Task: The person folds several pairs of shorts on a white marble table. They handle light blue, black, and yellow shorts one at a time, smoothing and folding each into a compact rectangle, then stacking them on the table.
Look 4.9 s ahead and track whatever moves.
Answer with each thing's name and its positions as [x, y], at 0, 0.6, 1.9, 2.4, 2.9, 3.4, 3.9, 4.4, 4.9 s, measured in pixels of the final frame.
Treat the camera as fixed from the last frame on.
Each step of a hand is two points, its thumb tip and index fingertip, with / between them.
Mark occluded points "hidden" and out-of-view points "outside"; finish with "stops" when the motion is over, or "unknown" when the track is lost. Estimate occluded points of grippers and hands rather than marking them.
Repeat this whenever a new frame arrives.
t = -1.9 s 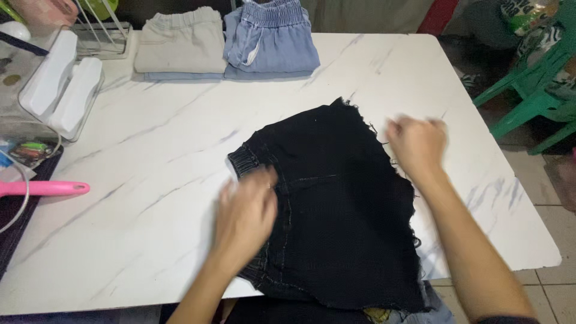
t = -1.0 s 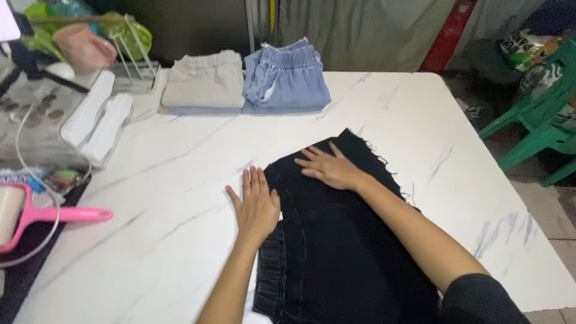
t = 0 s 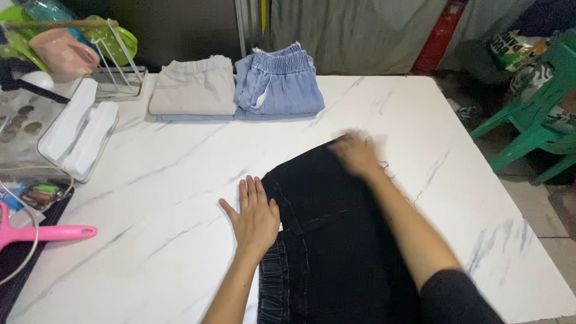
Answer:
black denim shorts with sequin patch: [335, 236] [311, 210] [328, 233] [322, 246] [325, 274] outside [311, 229] [323, 243] [378, 114]
left hand: [271, 205]/[254, 184] [248, 229]/[239, 195] [272, 272]/[268, 242] [287, 255]/[300, 249] [269, 256]/[301, 257] [363, 295]/[375, 284] [259, 235]/[256, 222] [269, 229]/[276, 209] [278, 179]/[281, 161]
right hand: [333, 155]/[331, 151] [394, 265]/[350, 253] [321, 296]/[313, 264] [371, 246]/[354, 241] [353, 217]/[354, 207] outside [387, 245]/[374, 234] outside/[373, 316] [434, 174]/[442, 167]

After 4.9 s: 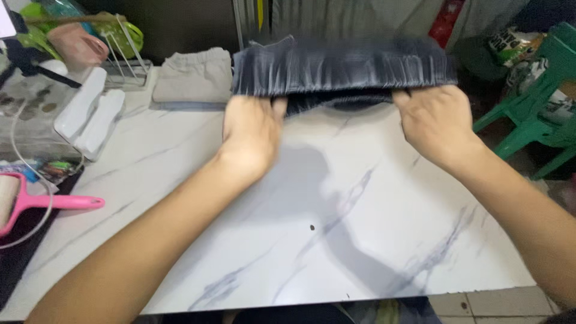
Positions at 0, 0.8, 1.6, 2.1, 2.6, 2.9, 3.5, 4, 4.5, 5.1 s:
black denim shorts with sequin patch: [344, 74] [338, 23] [395, 73] [311, 165] [310, 159] [310, 159] [310, 159] [310, 159] [310, 159] [316, 177]
left hand: [262, 143]/[266, 128] [237, 97]/[235, 94] [351, 175]/[332, 169] [256, 197]/[252, 178] [281, 200]/[272, 176] [282, 205]/[274, 177] [292, 165]/[286, 144] [289, 172]/[282, 150] [284, 164]/[276, 136] [239, 234]/[237, 221]
right hand: [403, 138]/[411, 133] [407, 108]/[413, 95] unknown

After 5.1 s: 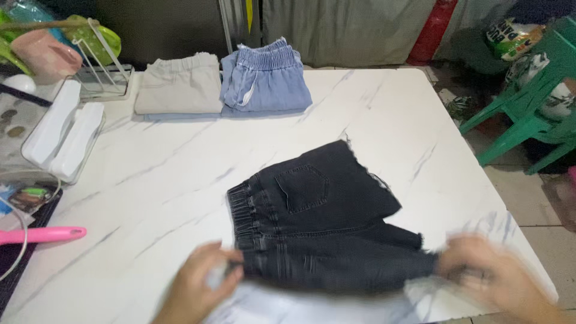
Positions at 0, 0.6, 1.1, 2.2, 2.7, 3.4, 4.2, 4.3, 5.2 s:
black denim shorts with sequin patch: [322, 221] [313, 194] [312, 196] [290, 206] [287, 200] [293, 205] [283, 207] [284, 216] [280, 214]
left hand: [237, 271]/[234, 255] [255, 198]/[227, 180] [283, 185]/[262, 152] [334, 259]/[326, 224] [342, 235]/[329, 229] [338, 260]/[344, 231] [248, 181]/[265, 191] [254, 178]/[265, 193] [262, 184]/[253, 162]
right hand: [450, 268]/[447, 253] [351, 152]/[357, 141] [301, 171]/[309, 144] [358, 256]/[352, 242] [361, 223]/[360, 206] [356, 239]/[358, 219] [315, 199]/[313, 200] [314, 204]/[315, 202] [250, 222]/[246, 191]

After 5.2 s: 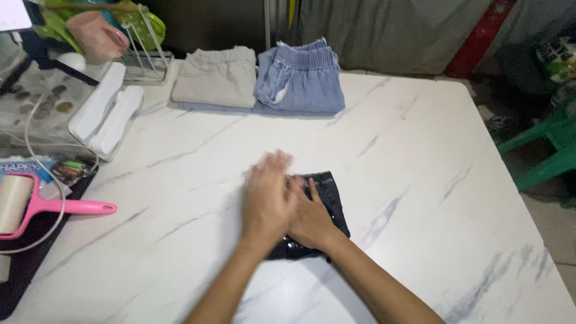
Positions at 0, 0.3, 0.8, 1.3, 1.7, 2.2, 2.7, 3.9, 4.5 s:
black denim shorts with sequin patch: [306, 216] [306, 216] [302, 216] [329, 221] [296, 247] [297, 252] [296, 253] [299, 257] [316, 138]
left hand: [289, 187]/[281, 164] [304, 197]/[275, 167] [303, 196]/[279, 171] [237, 202]/[268, 193] [260, 225]/[240, 217] [241, 227]/[245, 222] [281, 235]/[266, 234] [302, 255]/[272, 216] [248, 142]/[239, 135]
right hand: [272, 223]/[270, 191] [297, 206]/[295, 180] [324, 226]/[337, 204] [292, 258]/[289, 247] [308, 209]/[313, 199] [317, 231]/[317, 206] [319, 239]/[313, 216] [319, 250]/[337, 228] [325, 132]/[343, 107]

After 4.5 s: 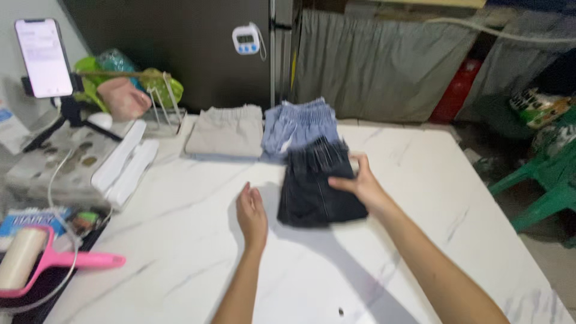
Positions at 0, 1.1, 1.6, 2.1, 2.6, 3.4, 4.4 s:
black denim shorts with sequin patch: [320, 184] [234, 131] [226, 126] stops
light blue shorts with leopard patches: hidden hidden outside outside outside outside [351, 284]
left hand: [256, 190]/[247, 183] [272, 199]/[262, 183] [325, 243]/[316, 219] outside outside unknown
right hand: [330, 181]/[346, 157] [248, 122]/[269, 102] [416, 312]/[412, 297] outside outside outside outside

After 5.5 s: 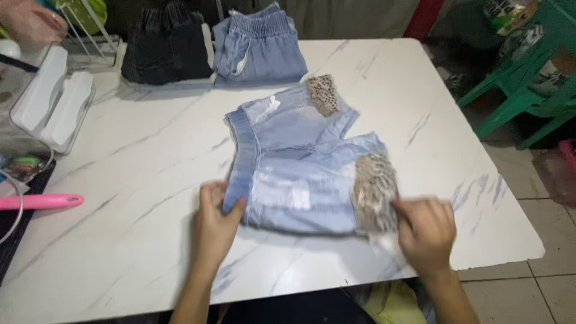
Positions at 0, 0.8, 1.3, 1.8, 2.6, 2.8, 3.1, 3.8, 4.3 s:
light blue shorts with leopard patches: [306, 162] [303, 196] [303, 196] [303, 196] [303, 196] [303, 196] [303, 196] [303, 196] [305, 177]
left hand: [245, 204]/[226, 187] [284, 223]/[281, 188] [285, 228]/[272, 196] [261, 183]/[258, 160] [262, 168]/[233, 141] [263, 169]/[233, 143] [263, 171]/[231, 145] [266, 173]/[232, 143] [241, 118]/[223, 106]
right hand: [394, 214]/[389, 207] [280, 230]/[285, 191] [318, 212]/[315, 185] [378, 127]/[381, 117] [249, 161]/[243, 140] [306, 118]/[312, 101] [405, 142]/[410, 127] [300, 122]/[305, 110] [329, 72]/[331, 59]

